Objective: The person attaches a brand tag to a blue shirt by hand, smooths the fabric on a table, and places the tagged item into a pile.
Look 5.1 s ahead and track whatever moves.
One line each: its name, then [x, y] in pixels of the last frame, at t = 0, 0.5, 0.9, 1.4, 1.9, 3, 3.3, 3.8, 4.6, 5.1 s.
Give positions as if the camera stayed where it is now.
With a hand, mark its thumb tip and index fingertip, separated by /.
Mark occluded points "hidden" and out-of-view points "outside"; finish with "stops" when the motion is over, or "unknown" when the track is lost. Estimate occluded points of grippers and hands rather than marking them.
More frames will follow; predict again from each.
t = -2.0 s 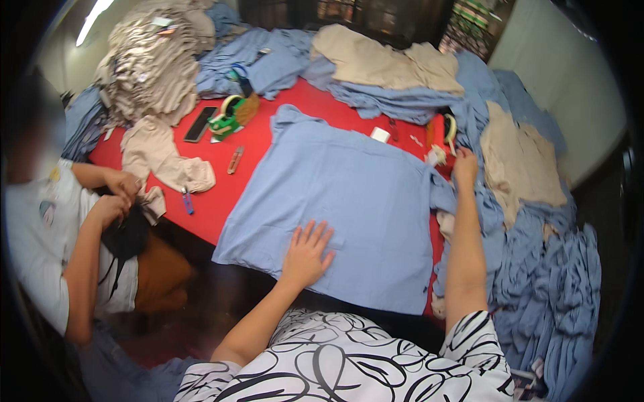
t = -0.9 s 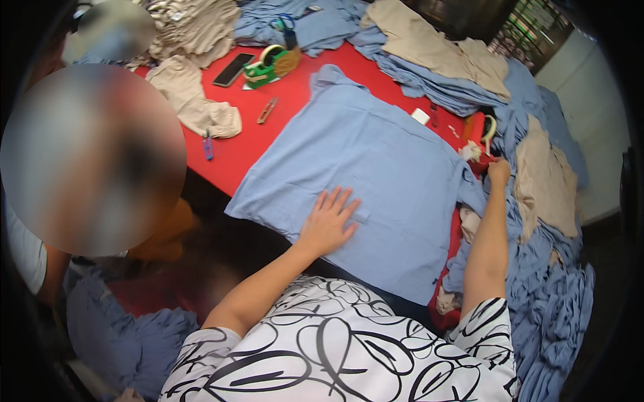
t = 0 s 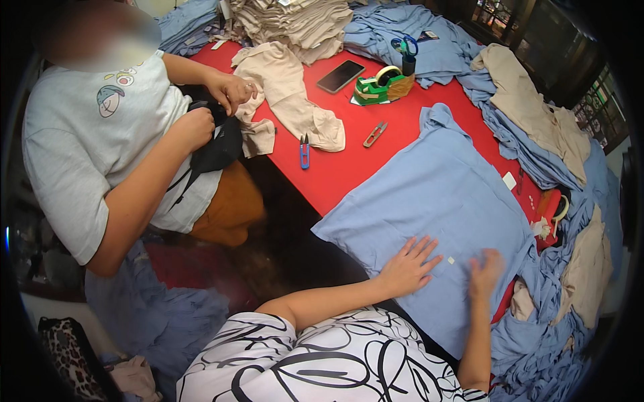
light blue shirt: [438, 221] [438, 221] [438, 221] [438, 221] [438, 221] [452, 230] [501, 190] [424, 240] [423, 250] [423, 250]
small piece of masking tape: [451, 260] [451, 260] [451, 260] [451, 260] [451, 260] [466, 253] [508, 219] hidden hidden hidden
small piece of masking tape: hidden hidden hidden hidden [466, 234] [458, 227] [502, 183] hidden hidden hidden
left hand: [429, 278]/[442, 255] [430, 277]/[441, 256] [429, 277]/[441, 256] [429, 278]/[443, 256] [425, 278]/[438, 258] [414, 115]/[415, 125] [441, 47]/[430, 44] [334, 230]/[336, 222] [387, 243]/[397, 219] [442, 215]/[445, 210]
right hand: [481, 257]/[495, 250] [558, 231]/[556, 238] [556, 226]/[555, 229] [555, 240]/[557, 240] [474, 231]/[480, 222] [558, 277]/[558, 272] [602, 293]/[606, 281] [477, 350]/[478, 350] [456, 299]/[472, 288] [476, 216]/[479, 211]

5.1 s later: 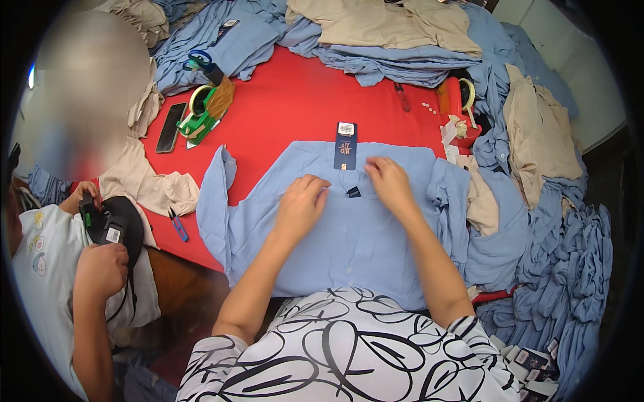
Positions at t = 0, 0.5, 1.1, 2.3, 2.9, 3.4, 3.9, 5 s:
navy brand tag: [345, 146] [363, 132] [373, 172] [368, 177] [355, 171] [349, 176] [354, 173] [359, 188]
left hand: [328, 197]/[327, 189] [354, 191]/[349, 188] [357, 199]/[355, 194] [344, 210]/[338, 203] [359, 182]/[359, 182] [363, 180]/[362, 182] [367, 186]/[371, 177] [338, 199]/[337, 200]
right hand: [368, 169]/[371, 160] [359, 140]/[377, 121] [368, 187]/[370, 187] [360, 212]/[360, 208] [362, 173]/[364, 175] [370, 177]/[367, 175] [384, 176]/[378, 171] [377, 181]/[366, 175]

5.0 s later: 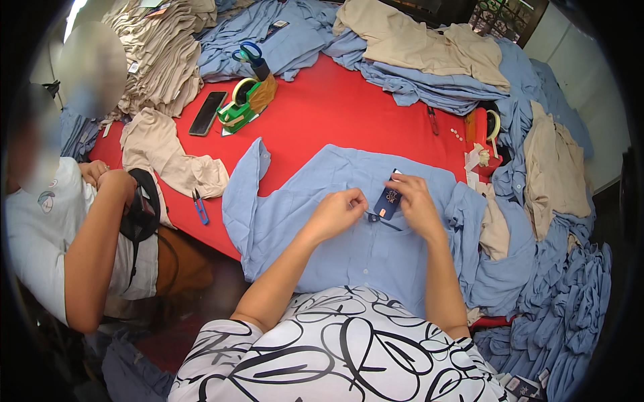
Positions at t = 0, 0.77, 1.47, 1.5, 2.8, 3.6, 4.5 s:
light blue shirt: [357, 236] [357, 236] [347, 233] [350, 233] [336, 221] [361, 367] [295, 401]
navy brand tag: [389, 197] [470, 207] hidden hidden [438, 142] [391, 369] [357, 271]
left hand: [365, 207]/[363, 208] [355, 222]/[354, 197] [266, 263]/[233, 253] [266, 266]/[236, 259] [197, 250]/[185, 231] [348, 387]/[343, 336] outside
right hand: [402, 196]/[393, 189] [467, 205]/[466, 193] [448, 303]/[456, 298] [447, 304]/[454, 300] [432, 105]/[423, 103] [367, 355]/[363, 356] [337, 253]/[332, 251]

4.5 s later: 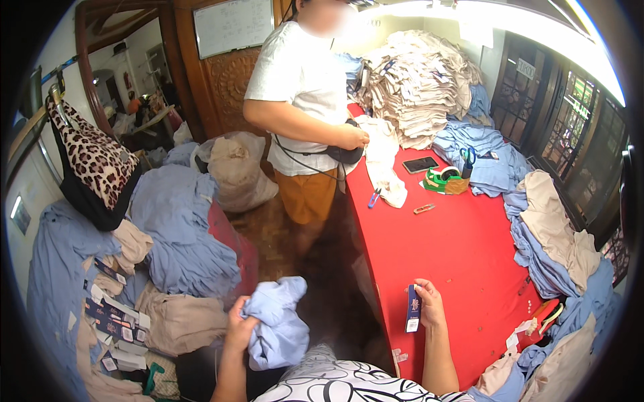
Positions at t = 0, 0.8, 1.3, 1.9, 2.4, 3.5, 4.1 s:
light blue shirt: [276, 322] [238, 338] [192, 330] [185, 326] [149, 301] hidden hidden
navy brand tag: [413, 308] [429, 287] [421, 278] [417, 280] [413, 285] [438, 289] [442, 295]
left hand: [262, 313]/[259, 301] [213, 331]/[209, 319] [162, 321]/[157, 315] [139, 310]/[138, 310] [167, 316]/[161, 315] [438, 295]/[440, 302] [445, 296]/[447, 299]
right hand: [417, 285]/[416, 282] [424, 270]/[421, 265] [418, 259]/[414, 256] [414, 260]/[411, 258] [411, 264]/[407, 261] [451, 282]/[453, 274] [457, 288]/[457, 282]

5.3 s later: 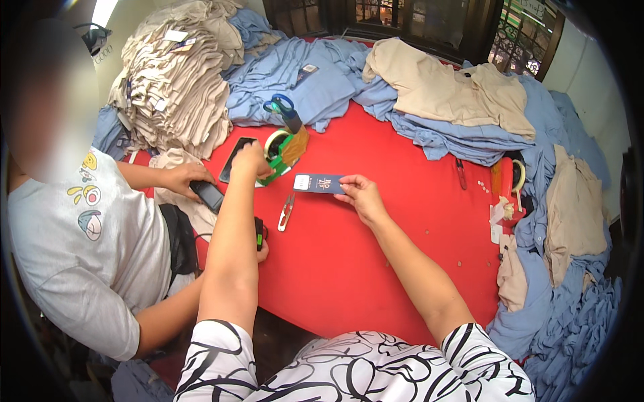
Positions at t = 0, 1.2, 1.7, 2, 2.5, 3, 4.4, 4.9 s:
navy brand tag: [320, 184] [299, 165] stops
light blue shirt: [322, 92] [322, 92] [322, 92] [322, 92] [321, 85] [385, 164] outside [398, 368]
left hand: [269, 173]/[254, 147] [291, 145]/[280, 128] [392, 180]/[390, 166] [375, 170]/[371, 158] [331, 98]/[331, 87] [395, 210]/[396, 205] outside [282, 287]/[280, 288]
right hand: [343, 184]/[339, 182] [423, 275]/[400, 279] [534, 383]/[538, 391] unknown

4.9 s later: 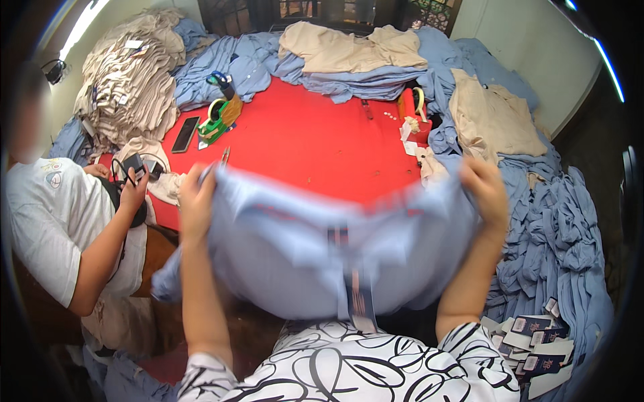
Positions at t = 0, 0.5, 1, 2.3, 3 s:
light blue shirt: [332, 251] [329, 214] stops
left hand: [215, 174]/[215, 179] [310, 182]/[296, 158] [325, 171]/[326, 163] [336, 196]/[334, 169] [312, 153]/[315, 141]
right hand: [456, 171]/[459, 181] [357, 178]/[364, 159] [346, 173]/[348, 165] [340, 167]/[342, 167] [359, 148]/[358, 142]

